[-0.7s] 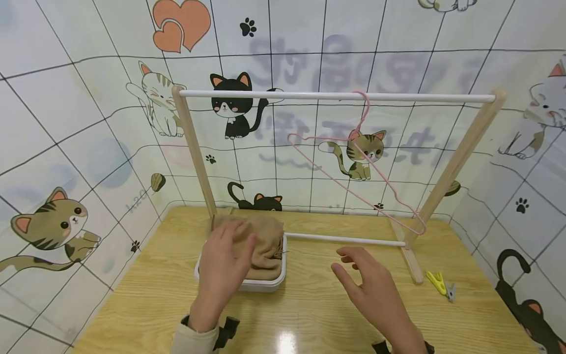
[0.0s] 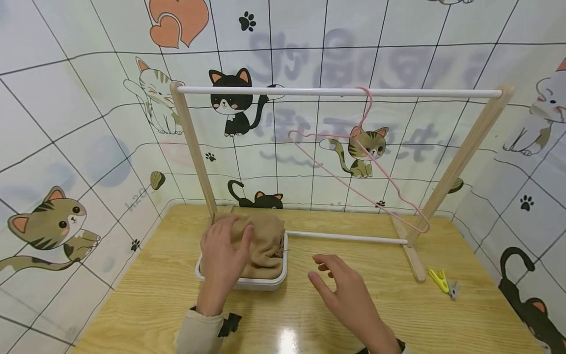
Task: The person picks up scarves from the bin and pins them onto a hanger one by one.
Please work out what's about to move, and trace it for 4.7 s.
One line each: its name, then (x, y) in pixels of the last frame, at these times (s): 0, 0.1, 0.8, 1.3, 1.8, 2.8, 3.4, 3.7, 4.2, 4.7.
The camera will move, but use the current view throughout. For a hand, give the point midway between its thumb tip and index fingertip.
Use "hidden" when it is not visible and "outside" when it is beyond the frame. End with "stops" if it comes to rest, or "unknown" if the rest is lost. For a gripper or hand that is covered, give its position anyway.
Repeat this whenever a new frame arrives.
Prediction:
left hand: (250, 223) (250, 222) (253, 224) (256, 228) (256, 229) (263, 233) (262, 243) (259, 246) stops
right hand: (313, 267) (312, 267) (299, 264) (291, 262) (288, 260) stops

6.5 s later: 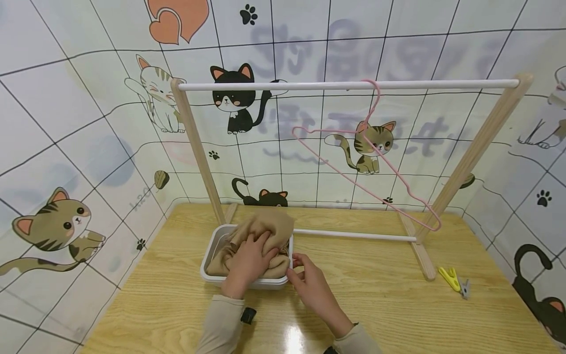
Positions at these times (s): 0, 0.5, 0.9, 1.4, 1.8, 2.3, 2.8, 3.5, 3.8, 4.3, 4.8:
left hand: (276, 240) (269, 240) (265, 231) (256, 224) (252, 221) (249, 220) (250, 220) (250, 224) stops

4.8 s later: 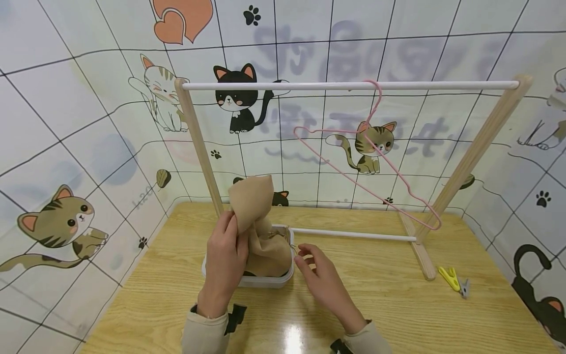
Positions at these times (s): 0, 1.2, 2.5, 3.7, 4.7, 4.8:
right hand: (299, 252) (312, 242) (327, 236) (339, 232) (361, 226) (363, 226)

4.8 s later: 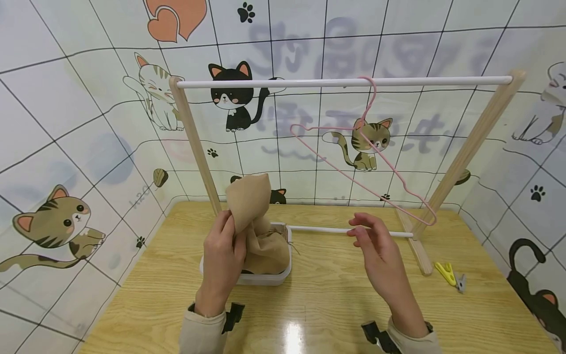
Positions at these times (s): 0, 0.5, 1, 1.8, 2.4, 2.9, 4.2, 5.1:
right hand: (359, 223) (365, 221) (380, 219) (401, 217) (419, 215) (430, 214) (459, 214) (450, 211)

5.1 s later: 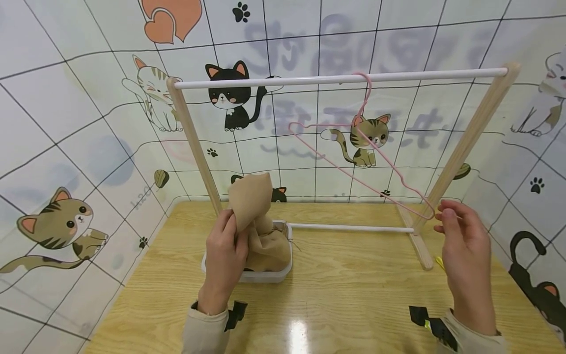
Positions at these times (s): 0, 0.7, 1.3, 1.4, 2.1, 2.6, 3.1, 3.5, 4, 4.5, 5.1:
pink wire hanger: (360, 155) (360, 155) (360, 155) (360, 155) (360, 155) (356, 155) (351, 155) (351, 154) stops
right hand: (448, 206) (438, 195) (422, 185) (418, 184) (406, 184) (398, 187) (392, 193) stops

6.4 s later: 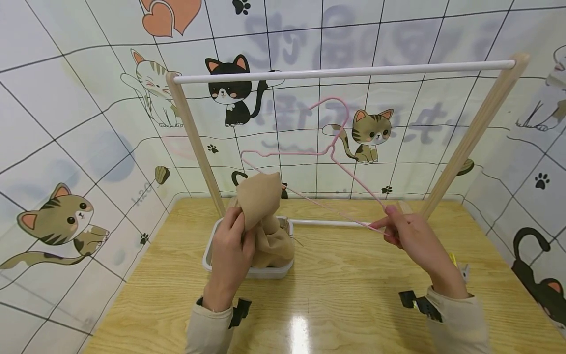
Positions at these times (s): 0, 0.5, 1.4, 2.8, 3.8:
tan scarf: (263, 222) (261, 222) (262, 222) (279, 219) (287, 224)
pink wire hanger: (325, 183) (319, 188) (316, 192) (310, 191) (296, 190)
left hand: (258, 218) (256, 218) (256, 219) (276, 205) (313, 178)
right hand: (383, 220) (377, 225) (374, 228) (370, 230) (356, 235)

